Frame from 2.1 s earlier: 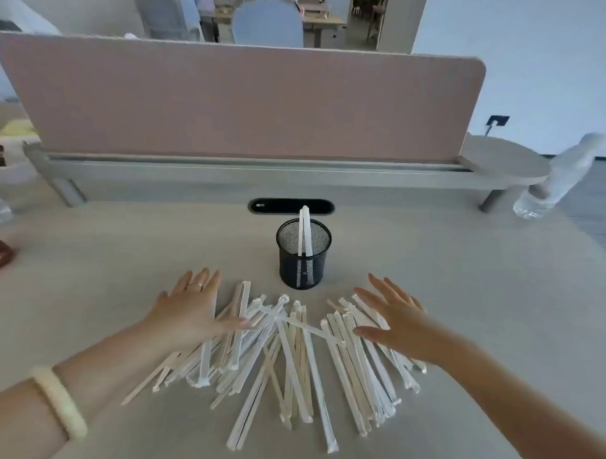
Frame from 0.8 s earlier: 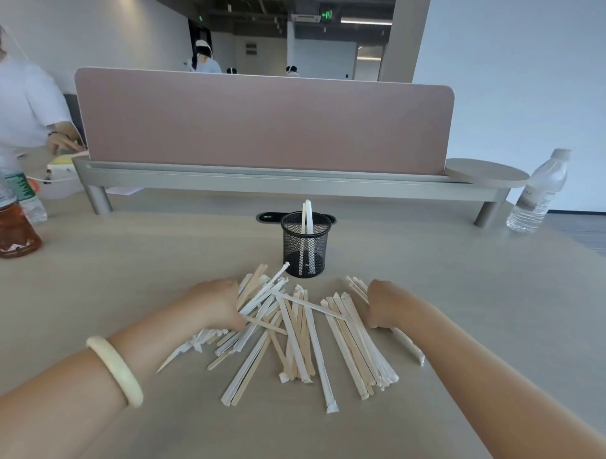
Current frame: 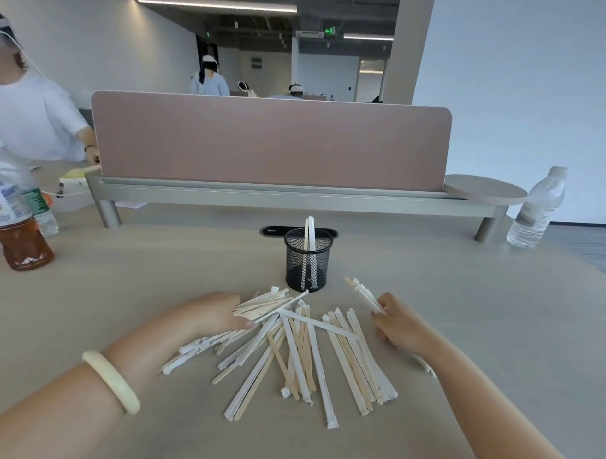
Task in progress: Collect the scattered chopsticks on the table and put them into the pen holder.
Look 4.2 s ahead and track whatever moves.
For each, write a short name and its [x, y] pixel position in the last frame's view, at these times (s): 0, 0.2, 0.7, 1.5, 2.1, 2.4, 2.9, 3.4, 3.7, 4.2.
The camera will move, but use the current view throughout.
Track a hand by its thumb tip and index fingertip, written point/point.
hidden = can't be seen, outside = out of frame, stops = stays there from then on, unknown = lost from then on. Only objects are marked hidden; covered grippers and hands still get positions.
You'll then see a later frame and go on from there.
bundle of wrapped chopsticks: [390, 325] [388, 314] [387, 277] [370, 298] [354, 198] [337, 221] [322, 250] stops
bundle of bare and wrapped chopsticks: [232, 316] [237, 305] [259, 268] [263, 304] [252, 298] [251, 296] [250, 297] [241, 285] [257, 196] [282, 212]
left hand: [254, 320]/[232, 317] [251, 300]/[239, 307] [274, 266]/[276, 276] [290, 290]/[283, 296] [263, 272]/[271, 312] [260, 273]/[271, 312] [260, 270]/[274, 309] [249, 257]/[264, 277] [259, 170]/[276, 179] [281, 191]/[293, 201]
right hand: [378, 313]/[377, 316] [370, 303]/[374, 312] [374, 248]/[381, 275] [351, 264]/[359, 289] [355, 161]/[348, 183] [334, 195]/[324, 210] [310, 228]/[319, 221] [299, 278]/[313, 248] [300, 282]/[312, 250] [303, 281]/[311, 251]

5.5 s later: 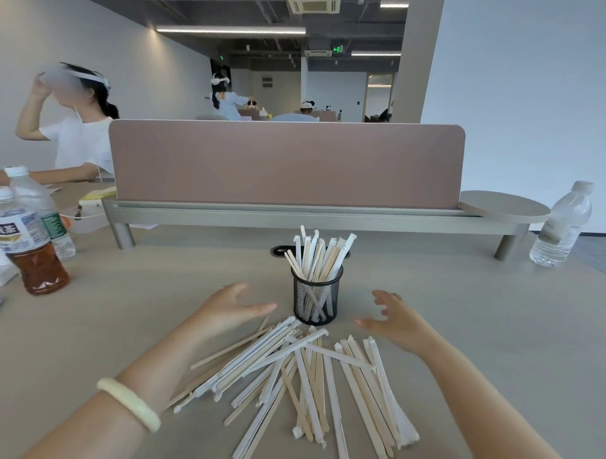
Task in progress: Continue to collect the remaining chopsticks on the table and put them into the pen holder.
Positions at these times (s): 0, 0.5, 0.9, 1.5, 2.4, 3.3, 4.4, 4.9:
bundle of wrapped chopsticks: [376, 393] [376, 394] [385, 369] [417, 367] [337, 330] [373, 334] [338, 263] [329, 266]
thick bundle of bare and wrapped chopsticks: [241, 362] [243, 363] [257, 357] [253, 343] [283, 298] [259, 321] [253, 328] [251, 327]
left hand: [278, 303]/[249, 284] [263, 375]/[243, 351] [257, 371]/[254, 353] [240, 352]/[251, 345] [300, 296]/[301, 291] [282, 293]/[283, 300] [268, 308]/[270, 328] [269, 302]/[268, 326]
right hand: [351, 321]/[370, 290] [352, 395]/[377, 358] [380, 369]/[381, 344] [401, 360]/[389, 354] [295, 320]/[298, 305] [353, 288]/[372, 320] [336, 258]/[338, 260] [332, 245]/[345, 240]

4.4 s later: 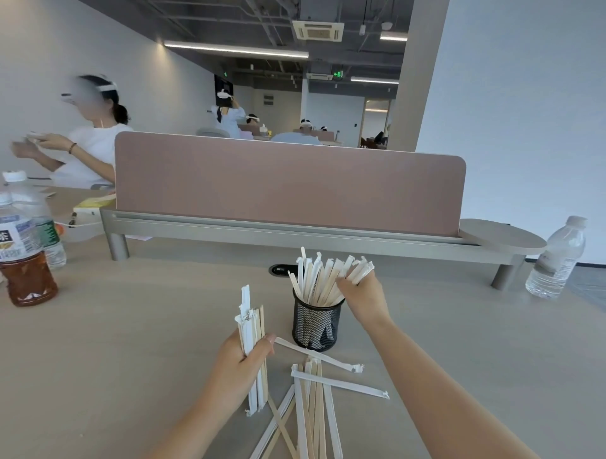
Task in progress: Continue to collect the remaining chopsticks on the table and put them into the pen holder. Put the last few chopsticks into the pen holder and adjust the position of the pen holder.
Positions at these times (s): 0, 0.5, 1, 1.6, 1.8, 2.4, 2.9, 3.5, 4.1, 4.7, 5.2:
thick bundle of bare and wrapped chopsticks: [253, 355] [251, 354] [244, 272] [297, 275] [299, 281] [307, 294] hidden hidden hidden hidden hidden
small bundle of wrapped chopsticks: hidden hidden hidden hidden hidden [322, 392] [322, 392] [334, 406] [352, 400] [363, 360] [378, 330]
small bundle of bare and wrapped chopsticks: [276, 423] [276, 423] [276, 423] [276, 423] [276, 423] [276, 423] [276, 423] [288, 410] [270, 381] [270, 358] [282, 328]
left hand: [270, 334]/[270, 354] [271, 327]/[269, 352] [254, 251]/[263, 264] [302, 256]/[298, 245] [312, 273]/[293, 252] [305, 263]/[300, 241] [272, 360]/[247, 353] [316, 424]/[293, 398] [269, 407]/[271, 379] [262, 381]/[269, 370] [299, 327]/[295, 354]
right hand: [339, 282]/[340, 284] [336, 270]/[348, 264] [308, 335]/[324, 294] [309, 334]/[325, 295] [309, 334]/[323, 293] [308, 334]/[324, 293] [335, 373]/[336, 345] [352, 412]/[358, 410] [351, 401]/[351, 377] [363, 367]/[360, 372] [365, 300]/[370, 333]

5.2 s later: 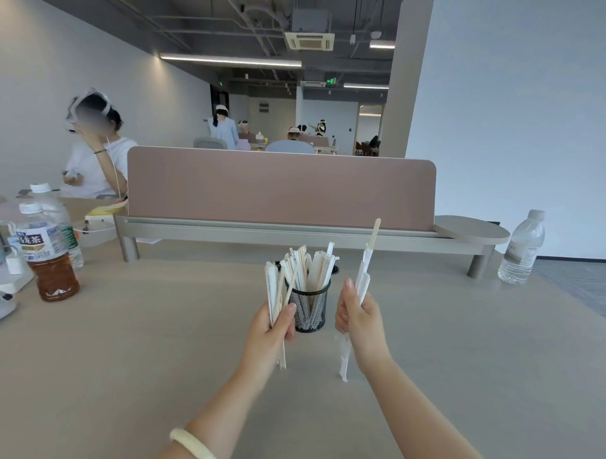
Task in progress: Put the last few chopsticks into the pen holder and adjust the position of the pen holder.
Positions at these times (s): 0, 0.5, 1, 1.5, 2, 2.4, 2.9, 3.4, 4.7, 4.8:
black mesh pen holder: [308, 305] [308, 305] [308, 305] [308, 305] [308, 305] [308, 305] [307, 308] [304, 318] [307, 323] [308, 328]
small bundle of wrapped chopsticks: [357, 308] [340, 334] [343, 341] [357, 260] [325, 283] [317, 286] hidden hidden hidden hidden
small bundle of bare and wrapped chopsticks: [278, 313] [282, 334] [279, 343] [272, 345] [270, 346] [268, 345] [247, 276] [286, 280] hidden hidden
left hand: [291, 304]/[287, 324] [303, 313]/[295, 330] [294, 312]/[295, 338] [284, 318]/[282, 342] [278, 318]/[278, 339] [276, 317]/[277, 338] [252, 247]/[261, 268] [290, 254]/[296, 254] [278, 277]/[268, 260] [283, 304]/[276, 281]
right hand: [344, 281]/[348, 306] [324, 297]/[334, 322] [341, 301]/[336, 329] [370, 230]/[360, 252] [319, 264]/[324, 279] [319, 259]/[324, 242] [300, 327]/[306, 295] [295, 338]/[306, 299] [301, 346]/[308, 308] [304, 351]/[309, 313]

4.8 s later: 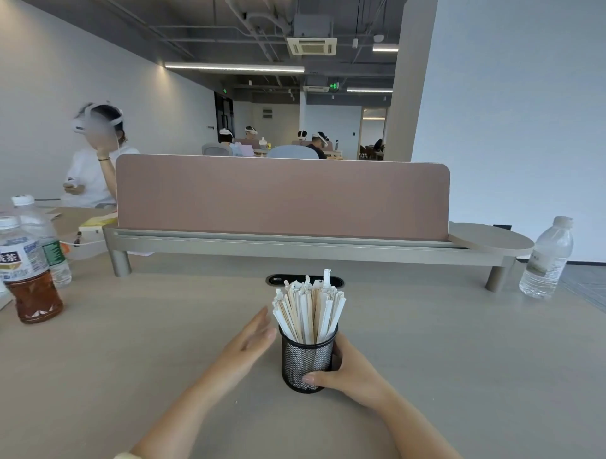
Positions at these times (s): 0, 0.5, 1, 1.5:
black mesh pen holder: [309, 358] [313, 372] [420, 319] [427, 319]
left hand: [279, 332]/[273, 302] [309, 388]/[304, 341] [415, 332]/[409, 297] [424, 329]/[411, 300]
right hand: [304, 384]/[311, 337] [318, 393]/[329, 336] [425, 338]/[425, 300] [432, 333]/[433, 302]

